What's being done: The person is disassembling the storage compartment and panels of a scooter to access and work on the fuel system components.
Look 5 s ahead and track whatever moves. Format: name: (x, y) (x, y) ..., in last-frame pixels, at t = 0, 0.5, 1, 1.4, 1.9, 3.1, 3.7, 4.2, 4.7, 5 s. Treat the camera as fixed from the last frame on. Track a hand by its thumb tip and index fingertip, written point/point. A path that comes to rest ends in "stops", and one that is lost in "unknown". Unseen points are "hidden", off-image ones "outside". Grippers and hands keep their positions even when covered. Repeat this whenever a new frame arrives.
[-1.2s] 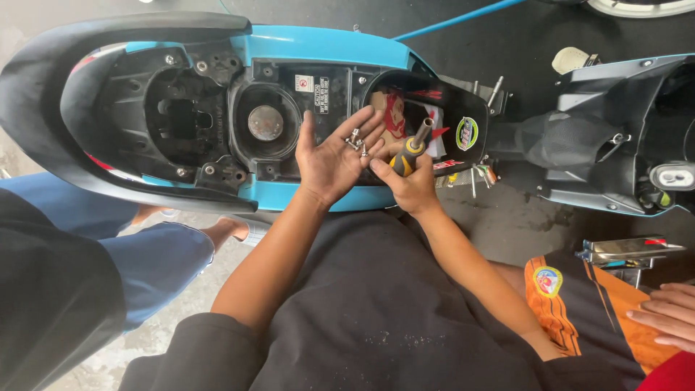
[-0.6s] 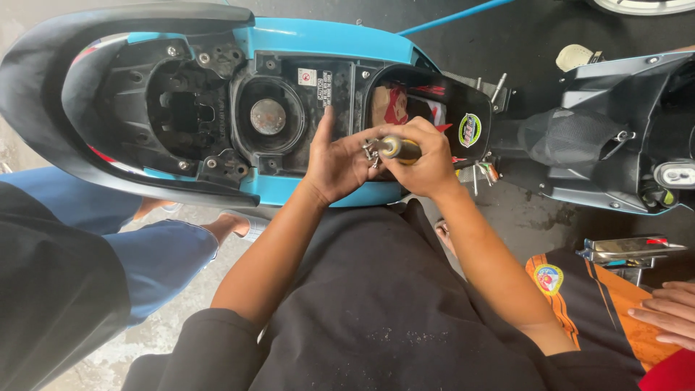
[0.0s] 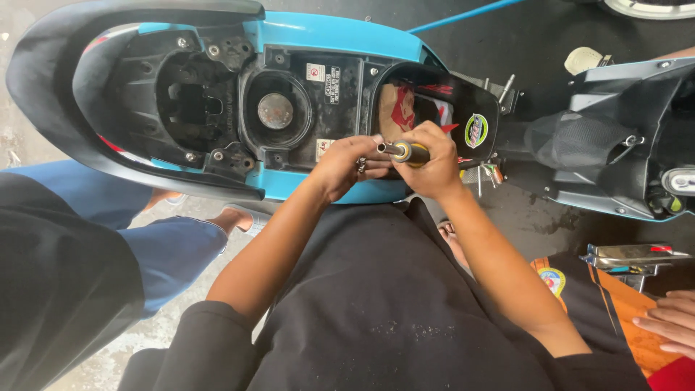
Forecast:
yellow and black socket screwdriver: (410, 153) (411, 190) (413, 217) (426, 222) (434, 239) (412, 226) (410, 196) (409, 186) (398, 167) (402, 172)
handful of silver screws: (362, 165) (353, 161) (354, 179) (368, 177) (365, 188) hidden hidden hidden hidden hidden
left hand: (382, 140)/(385, 145) (357, 150)/(361, 155) (358, 166)/(367, 170) (368, 172)/(381, 168) (362, 195)/(380, 185) (368, 191)/(379, 186) (373, 181)/(377, 173) (369, 178)/(375, 169) (366, 175)/(373, 168) (377, 173)/(382, 162)
right hand: (394, 155)/(396, 145) (412, 203)/(414, 181) (417, 227)/(415, 210) (427, 236)/(431, 215) (433, 259)/(440, 222) (420, 253)/(424, 224) (412, 216)/(419, 191) (413, 204)/(416, 182) (406, 180)/(395, 172) (411, 213)/(403, 162)

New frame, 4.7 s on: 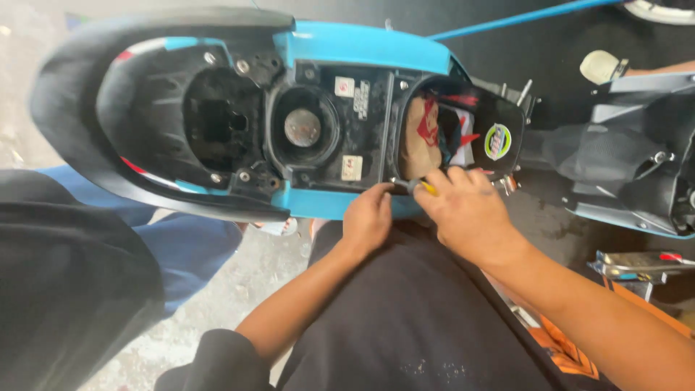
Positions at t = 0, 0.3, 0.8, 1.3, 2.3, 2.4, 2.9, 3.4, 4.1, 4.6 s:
yellow and black socket screwdriver: (424, 189) (427, 194) (424, 191) (455, 187) (459, 202) (458, 202) (461, 198) (459, 187) (429, 194) (422, 191)
left hand: (389, 194)/(394, 186) (398, 191)/(403, 179) (411, 200)/(414, 177) (446, 203)/(445, 177) (454, 195)/(449, 185) (451, 197)/(446, 189) (464, 202)/(448, 174) (458, 195)/(445, 173) (390, 207)/(383, 194) (380, 203)/(380, 176)
right hand: (435, 206)/(424, 196) (440, 241)/(434, 187) (442, 213)/(438, 193) (454, 189)/(471, 189) (465, 188)/(500, 225) (455, 229)/(481, 182) (460, 214)/(479, 185) (462, 189)/(487, 177) (440, 213)/(462, 189) (430, 186)/(446, 199)

